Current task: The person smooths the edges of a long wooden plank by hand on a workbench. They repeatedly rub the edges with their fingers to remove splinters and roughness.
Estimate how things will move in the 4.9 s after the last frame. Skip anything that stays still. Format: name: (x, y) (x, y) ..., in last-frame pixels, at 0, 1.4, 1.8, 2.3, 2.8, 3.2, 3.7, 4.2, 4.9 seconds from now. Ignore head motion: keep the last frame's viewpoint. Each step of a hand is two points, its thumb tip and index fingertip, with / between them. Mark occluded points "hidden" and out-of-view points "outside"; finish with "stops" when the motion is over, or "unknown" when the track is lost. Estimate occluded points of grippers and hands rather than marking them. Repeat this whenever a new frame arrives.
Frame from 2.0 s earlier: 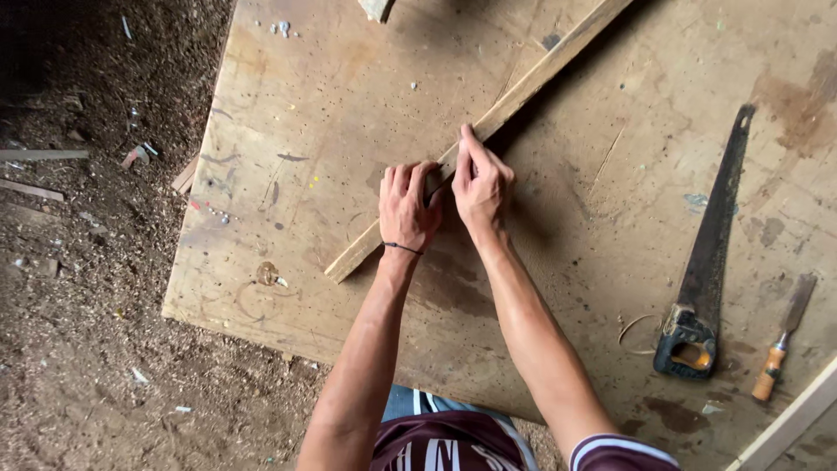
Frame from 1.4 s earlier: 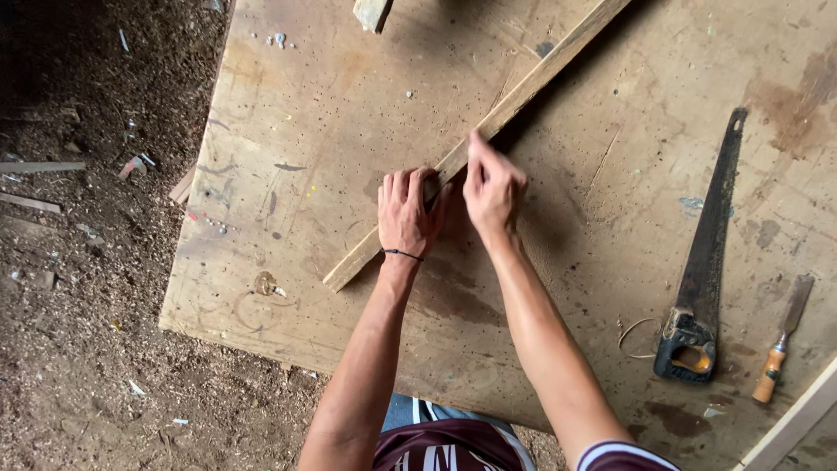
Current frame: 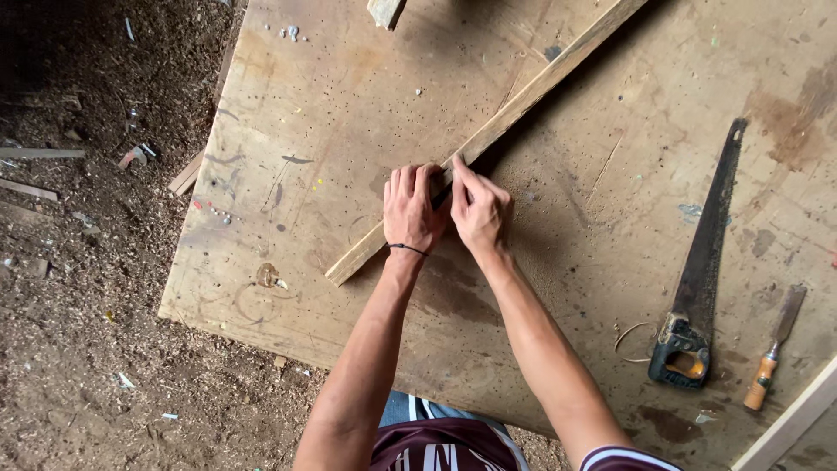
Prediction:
long wooden plank: (493, 130) (489, 131) (484, 133) (489, 130) (487, 135) (490, 133) (493, 127) (486, 137) (456, 183)
left hand: (446, 189)/(435, 165) (453, 180)/(431, 163) (453, 178)/(432, 162) (457, 175)/(435, 158) (465, 173)/(455, 146) (463, 180)/(454, 149) (463, 179)/(453, 146) (461, 182)/(454, 145) (433, 223)/(425, 192)
right hand: (458, 172)/(458, 153) (477, 155)/(479, 137) (469, 148)/(475, 136) (493, 118)/(495, 108) (500, 123)/(509, 106) (493, 139)/(501, 117) (488, 144)/(493, 126) (487, 125)/(492, 108) (454, 195)/(457, 167)

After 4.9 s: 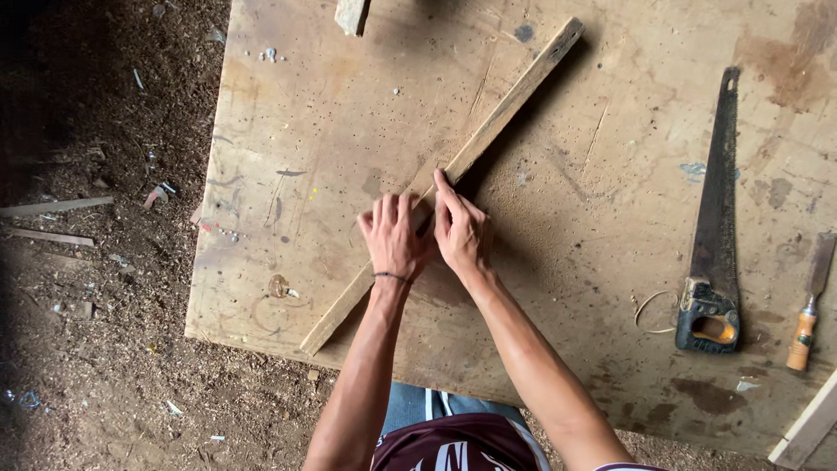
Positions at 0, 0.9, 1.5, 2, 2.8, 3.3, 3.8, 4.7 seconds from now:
left hand: (426, 226)/(414, 196) (438, 210)/(423, 186) stops
right hand: (441, 196)/(439, 168) (449, 193)/(448, 165) (460, 178)/(463, 153) (456, 186)/(453, 164) (455, 170)/(457, 147) (454, 176)/(451, 154) (447, 185)/(442, 163) (454, 179)/(449, 158)

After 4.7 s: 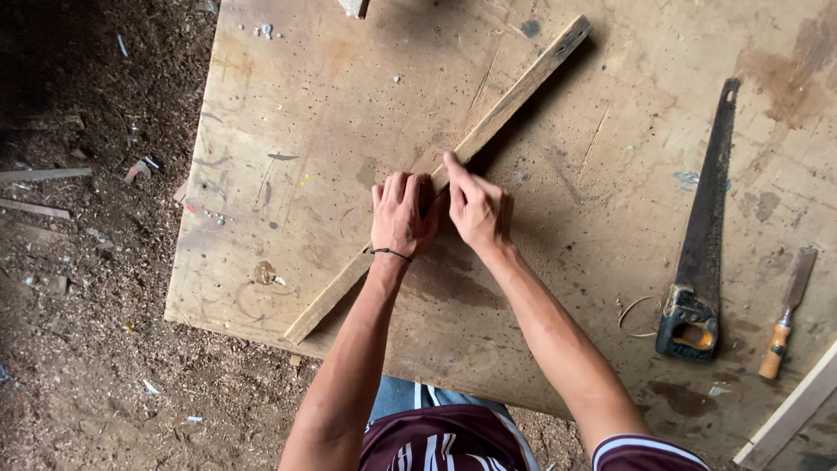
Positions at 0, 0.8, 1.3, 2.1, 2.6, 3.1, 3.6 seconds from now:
right hand: (453, 170)/(450, 149) (468, 161)/(466, 139) (476, 150)/(475, 127) (485, 143)/(484, 121) (493, 137)/(493, 115) (498, 113)/(500, 92) (499, 123)/(503, 101)

